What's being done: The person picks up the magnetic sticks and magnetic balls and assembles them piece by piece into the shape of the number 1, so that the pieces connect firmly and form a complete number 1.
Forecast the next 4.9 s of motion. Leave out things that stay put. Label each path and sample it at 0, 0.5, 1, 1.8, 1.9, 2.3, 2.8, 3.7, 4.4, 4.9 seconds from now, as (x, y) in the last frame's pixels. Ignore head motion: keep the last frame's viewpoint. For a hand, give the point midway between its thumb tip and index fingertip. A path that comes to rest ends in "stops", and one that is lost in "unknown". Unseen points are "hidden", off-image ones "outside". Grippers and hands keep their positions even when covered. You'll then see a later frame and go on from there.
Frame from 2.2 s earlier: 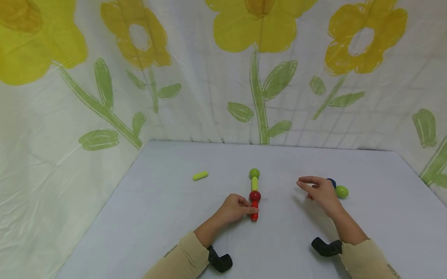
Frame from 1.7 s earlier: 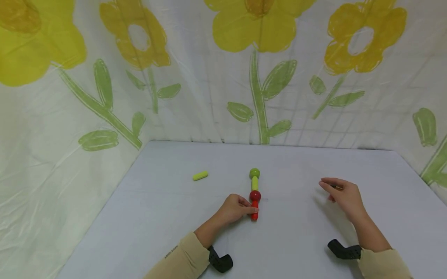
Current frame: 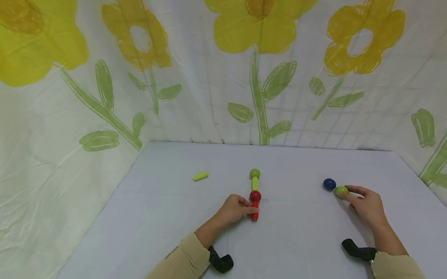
green and red magnetic ball-and-stick chain: (255, 195) (255, 195) (255, 195) (255, 194) (256, 193) (255, 188) (256, 183) stops
green magnetic ball: (341, 192) (344, 192) (335, 192) (305, 194) (304, 195) (294, 200) (284, 202) (261, 210) (257, 213) (256, 212)
left hand: (252, 211) (252, 211) (252, 211) (252, 210) (252, 209) (252, 204) (253, 198) stops
right hand: (341, 190) (343, 189) (335, 190) (302, 193) (300, 194) (291, 199) (281, 202) (258, 210) (254, 212) (255, 209)

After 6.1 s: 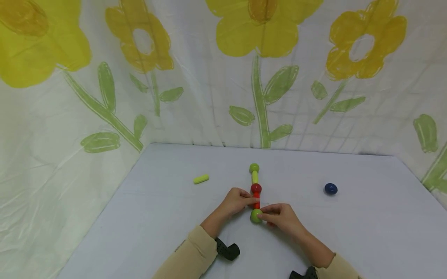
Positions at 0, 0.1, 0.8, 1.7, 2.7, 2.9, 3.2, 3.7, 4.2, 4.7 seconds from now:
left hand: (253, 201) (251, 198) (230, 181) (202, 172) (197, 174) (198, 176) (198, 178) (198, 180) (198, 179) (196, 174)

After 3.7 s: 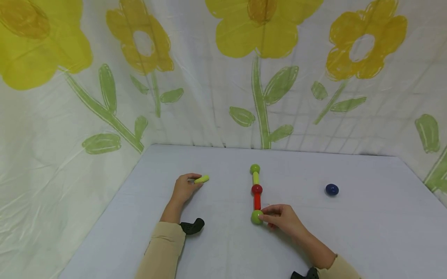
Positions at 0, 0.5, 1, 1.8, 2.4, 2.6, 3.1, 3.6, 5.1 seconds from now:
green and red magnetic ball-and-stick chain: (257, 188) (257, 188) (257, 188) (256, 185) (256, 181) stops
green magnetic ball: (257, 217) (258, 217) (257, 217) (257, 212) (257, 206) stops
yellow-green magnetic stick: (201, 179) (201, 179) (199, 174) (214, 178) (230, 188) (235, 194) (245, 213) (249, 217) (250, 219)
left hand: (199, 180) (198, 180) (196, 175) (212, 177) (228, 188) (233, 194) (242, 213) (246, 218) (248, 218)
right hand: (257, 214) (257, 214) (257, 214) (256, 210) (256, 204) stops

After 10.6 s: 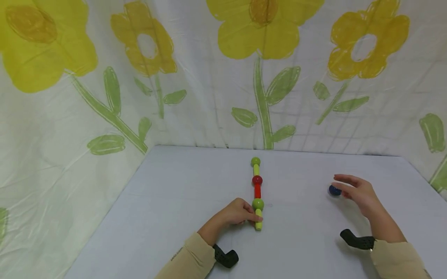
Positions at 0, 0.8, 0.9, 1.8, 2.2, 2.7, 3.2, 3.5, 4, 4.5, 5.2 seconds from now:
dark blue magnetic ball: (335, 191) (335, 189) (335, 189) (335, 189) (334, 189) (327, 192) (312, 201) (302, 208) (286, 221) (270, 235) (259, 239)
right hand: (329, 180) (333, 188) (333, 188) (332, 189) (332, 189) (327, 191) (309, 199) (299, 208) (284, 220) (267, 233) (256, 236)

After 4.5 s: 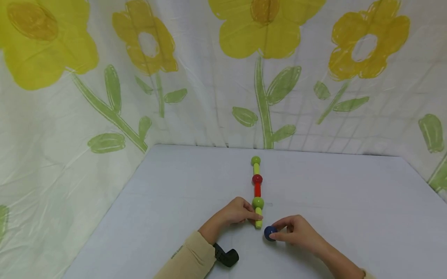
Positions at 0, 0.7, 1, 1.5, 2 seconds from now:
dark blue magnetic ball: (270, 233) (259, 237) (259, 235) stops
right hand: (268, 232) (256, 235) (256, 234) stops

